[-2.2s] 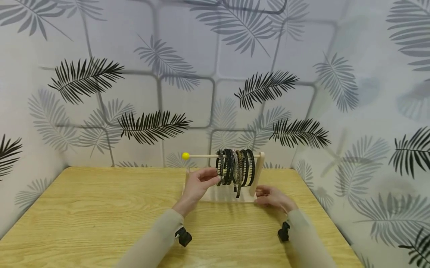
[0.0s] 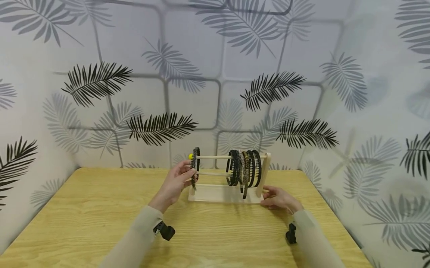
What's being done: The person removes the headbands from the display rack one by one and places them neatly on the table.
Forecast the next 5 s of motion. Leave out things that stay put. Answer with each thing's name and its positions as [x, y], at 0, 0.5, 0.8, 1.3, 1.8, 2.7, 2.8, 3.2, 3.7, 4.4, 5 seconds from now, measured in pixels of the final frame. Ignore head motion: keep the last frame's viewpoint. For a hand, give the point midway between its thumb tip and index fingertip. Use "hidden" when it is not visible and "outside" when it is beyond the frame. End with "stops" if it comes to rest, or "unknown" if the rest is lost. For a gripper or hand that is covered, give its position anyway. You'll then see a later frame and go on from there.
black toothed headband: [196, 165] [189, 163] [184, 163] [169, 163] [155, 171] [138, 174] [133, 173] [121, 174] [109, 177] [96, 178] [95, 180]
left hand: [197, 163] [192, 161] [185, 161] [177, 166] [167, 175] [146, 177] [142, 177] [130, 177] [120, 178] [110, 182] [109, 181]

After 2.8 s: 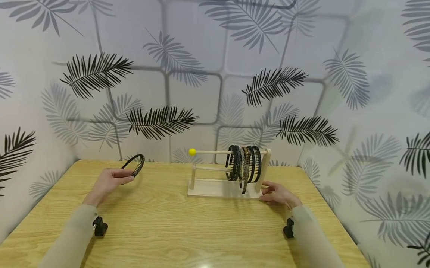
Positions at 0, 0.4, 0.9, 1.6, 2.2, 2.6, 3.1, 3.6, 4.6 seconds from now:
black toothed headband: [133, 167] [120, 167] [108, 170] [95, 172] [95, 173] stops
left hand: [142, 171] [129, 171] [120, 171] [110, 175] [108, 174] [112, 171] [134, 169] [157, 170] [188, 171]

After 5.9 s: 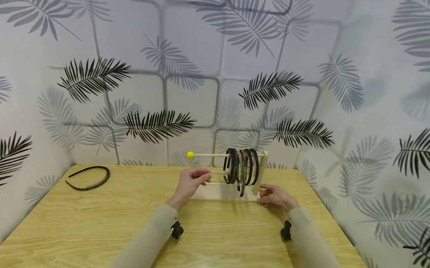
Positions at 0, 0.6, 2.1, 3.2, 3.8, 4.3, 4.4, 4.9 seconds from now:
black toothed headband: [230, 166] [230, 166] [215, 166] [192, 165] [184, 161] [177, 160] [175, 161] [169, 165]
left hand: [212, 170] [227, 172] [219, 166] [197, 162] [191, 160] [186, 160] [185, 161] [180, 165]

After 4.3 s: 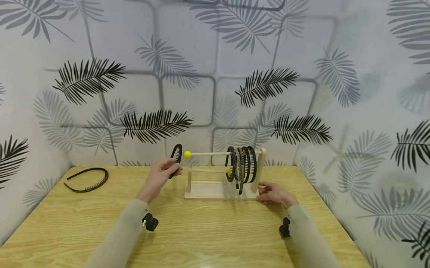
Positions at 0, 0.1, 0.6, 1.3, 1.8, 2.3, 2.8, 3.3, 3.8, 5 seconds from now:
black toothed headband: [175, 160] [173, 161] [168, 164] [159, 170] [153, 171] [150, 171] [146, 172] [141, 175] [133, 174] [131, 177]
left hand: [183, 160] [182, 161] [178, 165] [168, 171] [165, 172] [160, 172] [156, 174] [152, 175] [146, 176] [148, 173]

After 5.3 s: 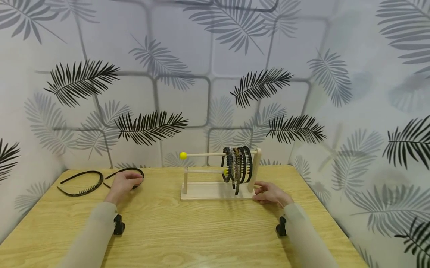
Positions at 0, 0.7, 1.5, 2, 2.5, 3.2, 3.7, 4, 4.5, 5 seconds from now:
left hand: [150, 174] [166, 172] [179, 169] [187, 169] [194, 170] [205, 173] [217, 173] [222, 172] [227, 172] [230, 173]

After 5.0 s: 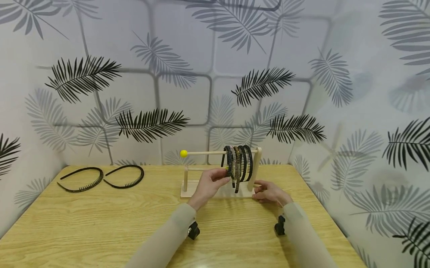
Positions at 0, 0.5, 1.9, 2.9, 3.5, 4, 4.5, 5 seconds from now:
black toothed headband: [227, 162] [220, 161] [197, 160] [185, 158] [170, 154] [167, 164] [165, 169] [164, 174]
left hand: [230, 171] [225, 170] [204, 166] [192, 162] [183, 158] [181, 166] [181, 171] [179, 174]

